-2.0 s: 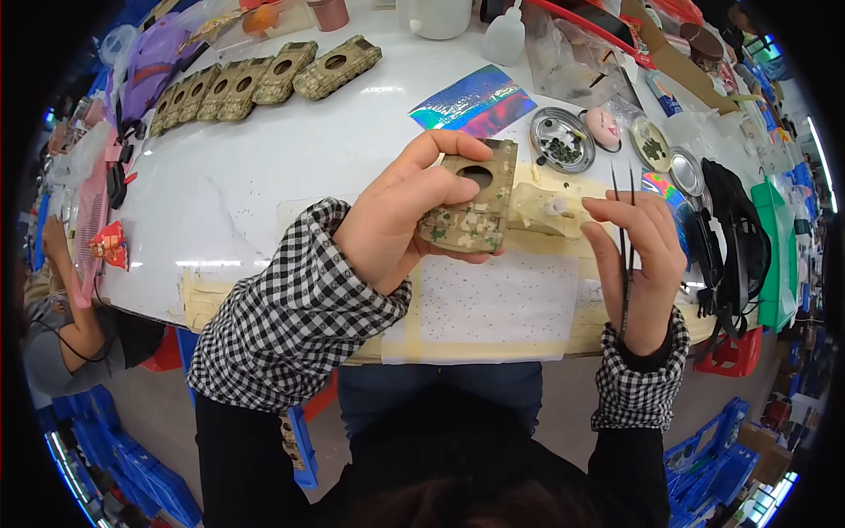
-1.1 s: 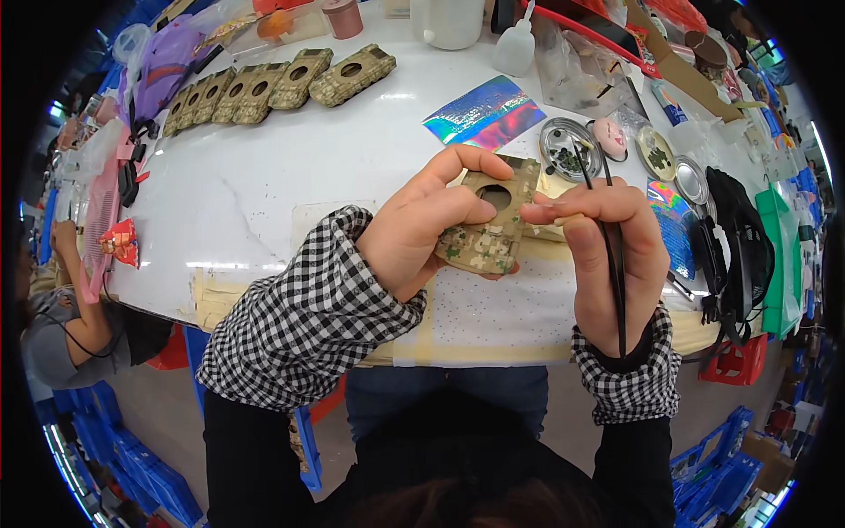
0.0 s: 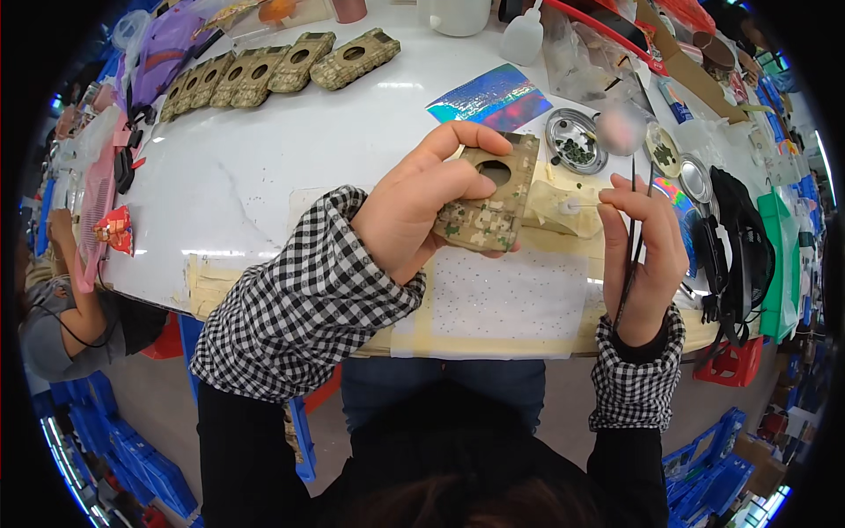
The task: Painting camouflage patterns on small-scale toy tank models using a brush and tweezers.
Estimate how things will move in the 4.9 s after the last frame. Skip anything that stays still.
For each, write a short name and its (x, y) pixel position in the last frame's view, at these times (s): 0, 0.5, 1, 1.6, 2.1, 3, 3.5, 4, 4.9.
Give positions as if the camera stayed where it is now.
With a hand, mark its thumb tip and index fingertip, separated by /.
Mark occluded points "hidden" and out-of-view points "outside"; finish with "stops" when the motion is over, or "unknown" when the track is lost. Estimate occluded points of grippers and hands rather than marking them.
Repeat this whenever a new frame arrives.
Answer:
camouflage toy tank hull: (490, 190) (491, 182) (494, 183) (493, 183) (491, 184) (489, 184) (495, 200) stops
black tweezers: (635, 246) (580, 330) (541, 304) (535, 305) (533, 305) (600, 308) (630, 224) stops
right hand: (604, 204)/(616, 196) (543, 348)/(576, 277) (497, 308)/(496, 294) (489, 310)/(488, 299) (489, 311)/(488, 300) (570, 310)/(557, 295) (599, 221)/(569, 212) unknown

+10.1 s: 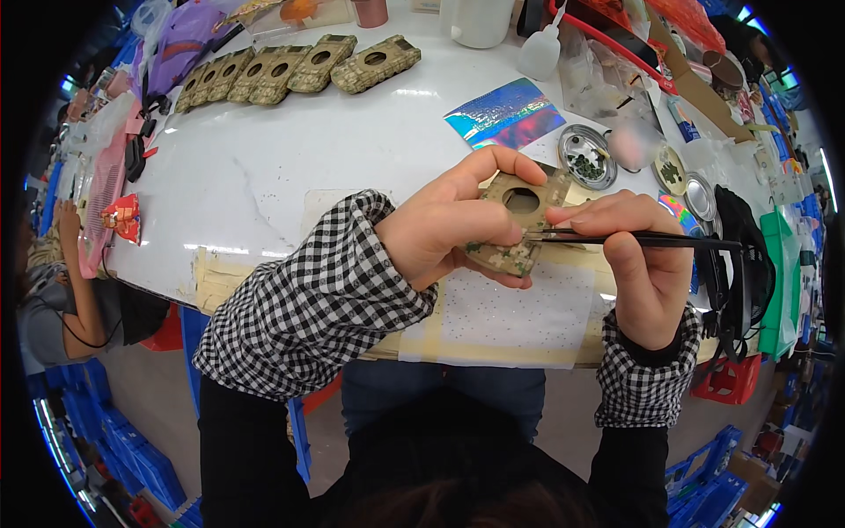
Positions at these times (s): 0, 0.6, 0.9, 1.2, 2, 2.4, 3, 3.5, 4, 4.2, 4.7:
right hand: (605, 238)/(581, 225) (603, 238)/(580, 225) (602, 238)/(579, 225) (602, 238)/(576, 223) (602, 238)/(579, 225) (601, 237)/(577, 224) (602, 237)/(577, 225) (598, 239)/(577, 226) (597, 238)/(576, 225) (598, 241)/(575, 223) (640, 230)/(602, 208)

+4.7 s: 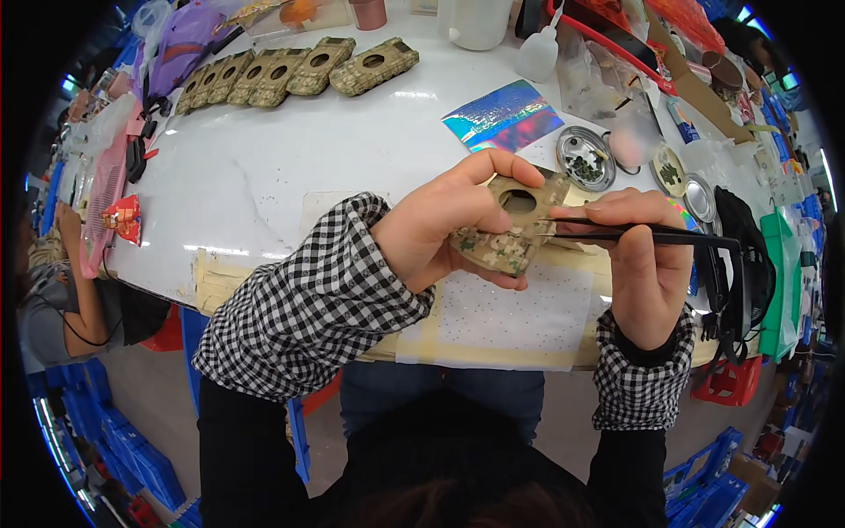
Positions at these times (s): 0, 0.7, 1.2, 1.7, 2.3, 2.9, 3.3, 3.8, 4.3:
camouflage toy tank hull: (512, 219) (508, 178) (430, 147) (225, 184) (217, 184) stops
camouflage toy tank hull: (374, 67) (374, 67) (374, 67) (374, 67) (371, 63) (466, 116) (470, 142) (501, 144) (503, 144)
black tweezers: (636, 234) (705, 232) (695, 206) (693, 205) (723, 233) (672, 202) (671, 222) (628, 230) (624, 234)
left hand: (510, 211)/(534, 177) (487, 187)/(517, 140) (413, 142)/(400, 87) (216, 189)/(207, 150) (390, 77)/(374, 35) (510, 117)/(474, 88) (475, 112)/(483, 115) (486, 143)/(480, 101) (485, 138)/(484, 104)
right hand: (636, 232)/(598, 210) (703, 211)/(667, 174) (692, 178)/(662, 164) (688, 182)/(662, 166) (713, 189)/(683, 166) (647, 173)/(654, 187) (632, 196)/(634, 186) (592, 240)/(598, 213) (583, 233)/(592, 209)

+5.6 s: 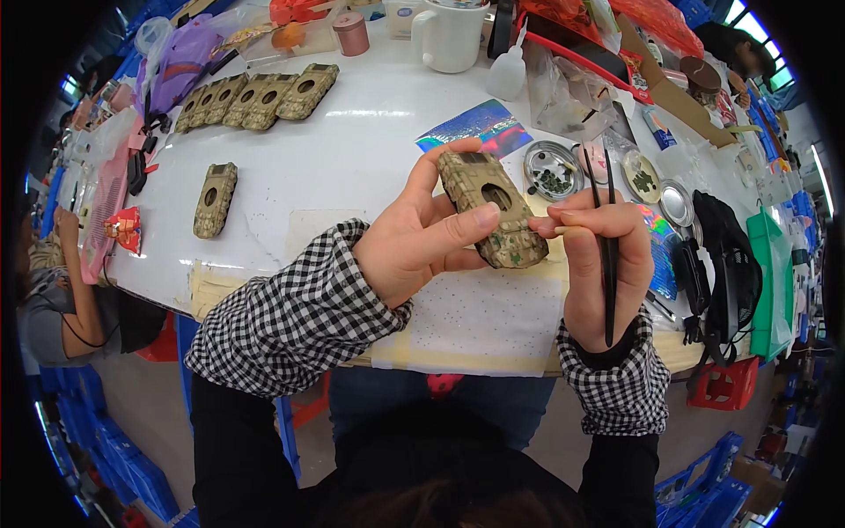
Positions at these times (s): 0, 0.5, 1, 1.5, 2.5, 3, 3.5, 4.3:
camouflage toy tank hull: (494, 209) (493, 209) (489, 205) (481, 195) (492, 217) (493, 212) (445, 169) (416, 158)
black tweezers: (606, 242) (605, 240) (624, 242) (624, 231) (605, 238) (627, 236) (598, 235) (499, 295)
thin wooden applicator stick: (552, 230) (550, 229) (579, 223) (572, 211) (554, 224) (582, 217) (541, 220) (541, 220)
left hand: (496, 206)/(477, 150) (491, 205)/(478, 149) (489, 197)/(475, 152) (462, 171)/(466, 149) (494, 202)/(480, 167) (495, 197)/(480, 163) (445, 142)/(434, 123) (433, 134)/(414, 115)
right hand: (564, 231)/(569, 218) (562, 230)/(566, 221) (590, 219)/(589, 209) (589, 203)/(598, 199) (567, 222)/(566, 214) (597, 214)/(589, 206) (561, 215)/(574, 191) (462, 308)/(452, 301)

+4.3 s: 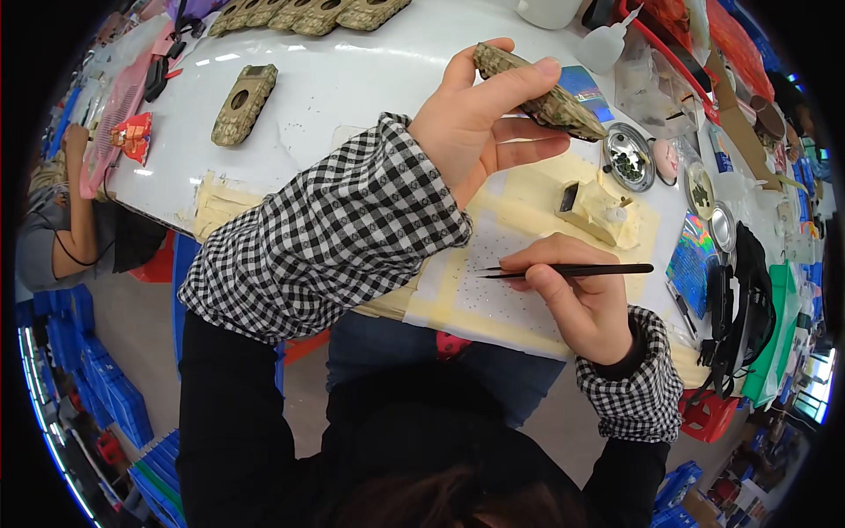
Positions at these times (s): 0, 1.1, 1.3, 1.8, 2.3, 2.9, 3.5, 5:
camouflage toy tank hull: (539, 94) (551, 107) (551, 107) (552, 108) (552, 108) (552, 109) (552, 109) hidden
left hand: (556, 76)/(510, 53) (571, 90)/(528, 63) stops

